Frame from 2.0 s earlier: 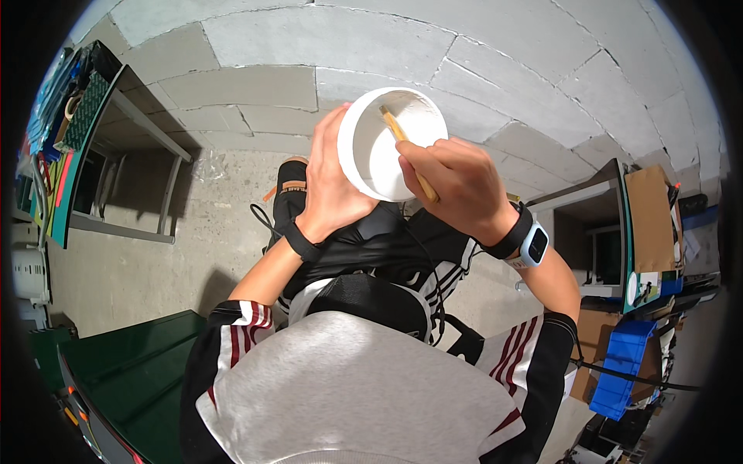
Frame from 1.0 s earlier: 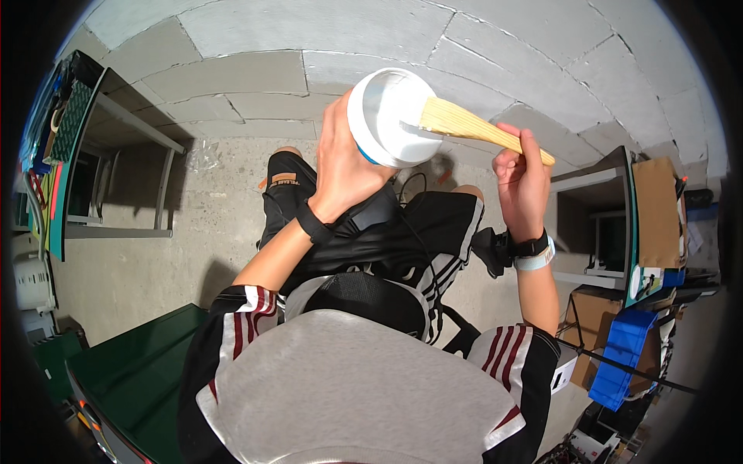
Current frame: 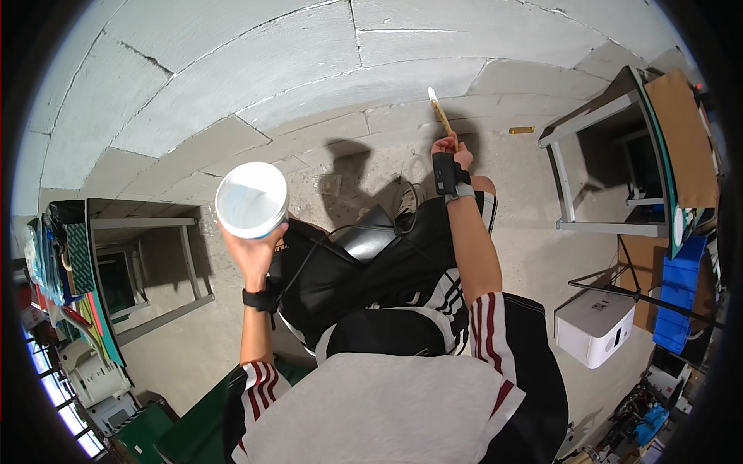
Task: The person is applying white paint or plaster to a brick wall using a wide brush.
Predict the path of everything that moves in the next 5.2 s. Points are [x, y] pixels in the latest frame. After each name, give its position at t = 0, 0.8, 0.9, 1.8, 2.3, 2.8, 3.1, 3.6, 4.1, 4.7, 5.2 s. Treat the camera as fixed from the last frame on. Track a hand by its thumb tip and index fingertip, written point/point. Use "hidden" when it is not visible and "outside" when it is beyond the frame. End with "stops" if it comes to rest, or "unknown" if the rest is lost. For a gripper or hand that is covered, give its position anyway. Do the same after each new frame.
white paint tub with blue label: [252, 201] [253, 234] stops
wide wooden paintbrush: [442, 118] [412, 119] [425, 119] [392, 121] [395, 120] [382, 118] [429, 112] [436, 112] [431, 122] [417, 113] [449, 110]
left hand: [284, 225]/[233, 203] [279, 253]/[242, 237] [276, 257]/[240, 243] [279, 255]/[248, 242] [280, 256]/[243, 243] stops
right hand: [461, 145]/[454, 133] [429, 136]/[424, 131] [441, 141]/[436, 134] [413, 137]/[406, 132] [420, 135]/[411, 131] [412, 133]/[402, 127] [444, 132]/[437, 124] [450, 130]/[445, 123] [443, 135]/[437, 128] [416, 126]/[421, 116] [455, 128]/[451, 120]

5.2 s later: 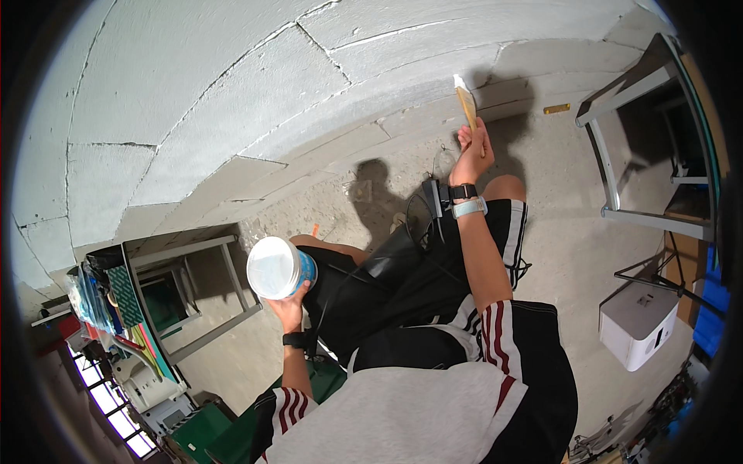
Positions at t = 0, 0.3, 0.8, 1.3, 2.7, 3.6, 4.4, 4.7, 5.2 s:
wide wooden paintbrush: [468, 108] [434, 114] [401, 128] [463, 116] [463, 108] [398, 131] [442, 112] [427, 118] [457, 111]
right hand: [477, 129]/[473, 118] [448, 129]/[441, 120] [417, 133]/[407, 131] [472, 122]/[468, 116] [478, 129]/[472, 119] [422, 137]/[410, 132] [464, 130]/[456, 120] [438, 130]/[434, 122] [470, 127]/[464, 119]

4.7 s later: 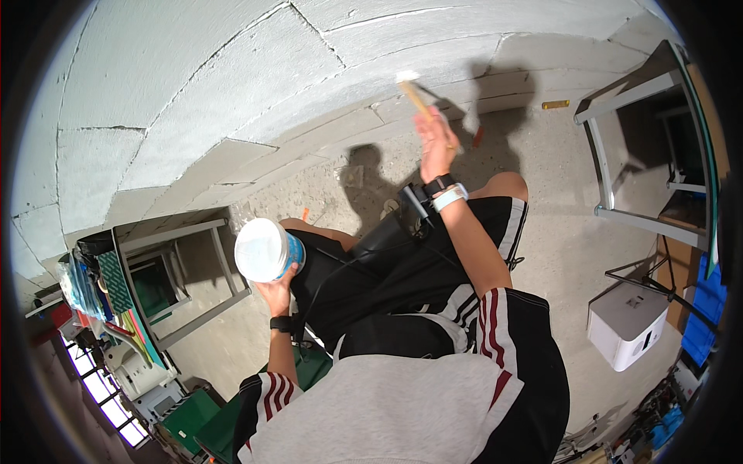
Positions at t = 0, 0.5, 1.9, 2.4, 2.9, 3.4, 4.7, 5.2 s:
white paint tub with blue label: [268, 251] [267, 252] [269, 251] [270, 246] [266, 244] [270, 284] [278, 312] [284, 307]
wide wooden paintbrush: [421, 106] [453, 100] [444, 102] [479, 88] [499, 100] [297, 337] [298, 369] [274, 336]
left hand: [294, 265]/[262, 256] [294, 266]/[260, 258] [296, 263]/[263, 255] [296, 259]/[260, 253] [295, 259]/[253, 248] [311, 307]/[238, 277] [302, 310]/[221, 312] [310, 312]/[232, 300]
right hand: [433, 118]/[429, 109] [465, 116]/[460, 108] [457, 115]/[452, 108] [489, 97]/[485, 91] [569, 118]/[529, 100] [328, 370]/[303, 331] [316, 374]/[297, 375] [298, 344]/[277, 339]

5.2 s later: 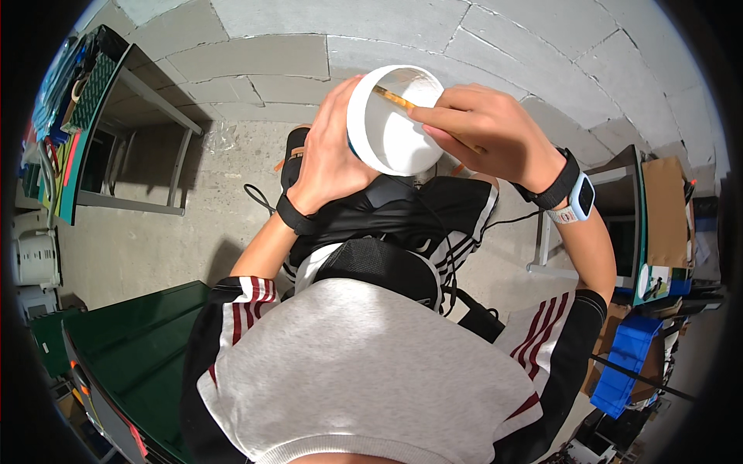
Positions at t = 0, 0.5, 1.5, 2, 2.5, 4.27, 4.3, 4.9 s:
white paint tub with blue label: [397, 121] [398, 126] [382, 103] [358, 107] [288, 132] [277, 147] stops
wide wooden paintbrush: [418, 113] [414, 117] [461, 97] [479, 100] [482, 134] [458, 128] [465, 130] [429, 118]
left hand: [390, 152]/[371, 81] [392, 155]/[374, 85] [391, 146]/[354, 77] [367, 145]/[335, 92] [306, 160]/[268, 126] [297, 167]/[260, 148] stops
right hand: [436, 128]/[421, 115] [427, 136]/[423, 128] [502, 106]/[478, 101] [496, 125]/[486, 117] [488, 140]/[485, 137] [463, 137]/[461, 132] [467, 140]/[466, 135] [438, 125]/[432, 121]

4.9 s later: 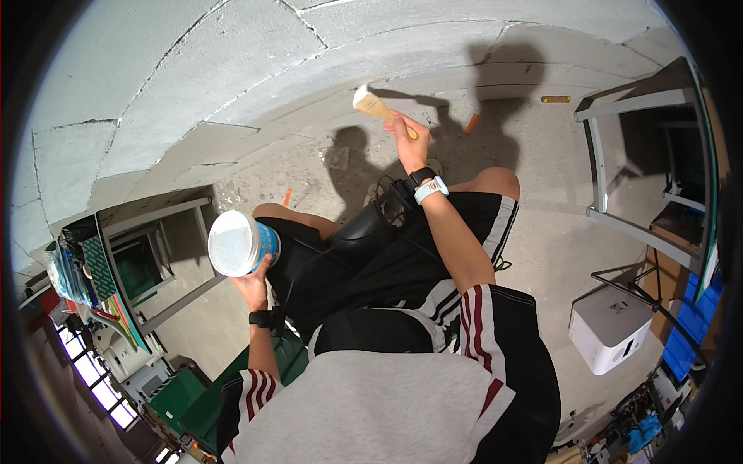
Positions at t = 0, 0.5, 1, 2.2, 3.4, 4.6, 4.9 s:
wide wooden paintbrush: [383, 111] [437, 98] [381, 113] [445, 91] [446, 99] [425, 95] [386, 103]
right hand: [397, 116]/[391, 111] [449, 107]/[444, 98] [395, 117]/[387, 112] [468, 111]/[453, 104] [461, 117]/[453, 112] [441, 111]/[433, 105] [409, 114]/[398, 110]

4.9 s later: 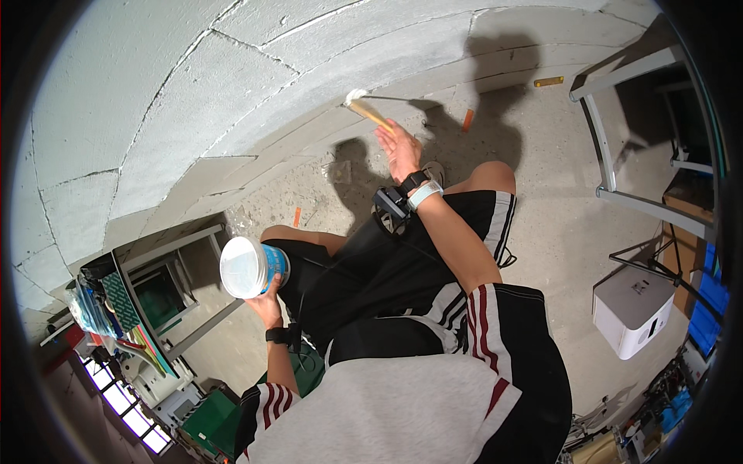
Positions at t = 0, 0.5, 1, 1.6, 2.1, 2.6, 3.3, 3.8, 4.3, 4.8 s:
white paint tub with blue label: [252, 268] [253, 268] [258, 261] [246, 269] [229, 292] [227, 298] [238, 292] [235, 278] [239, 243] [243, 226]
wide wooden paintbrush: [373, 115] [461, 86] [369, 129] [237, 276] [231, 313] [220, 303] [227, 298] [226, 279] [271, 190] [264, 191]
left hand: [279, 274]/[244, 272] [277, 274]/[245, 274] [286, 270]/[253, 268] [276, 283]/[224, 267] [255, 299]/[210, 293] [253, 303]/[206, 299] [264, 301]/[211, 291] [265, 287]/[210, 280] [271, 257]/[219, 247] [271, 240]/[224, 229]
right hand: [396, 123]/[386, 119] [470, 105]/[466, 99] [387, 122]/[379, 122] [245, 283]/[233, 269] [250, 316]/[234, 330] [212, 301]/[216, 296] [218, 297]/[226, 292] [214, 272]/[223, 270] [284, 171]/[281, 181] [273, 173]/[270, 178]

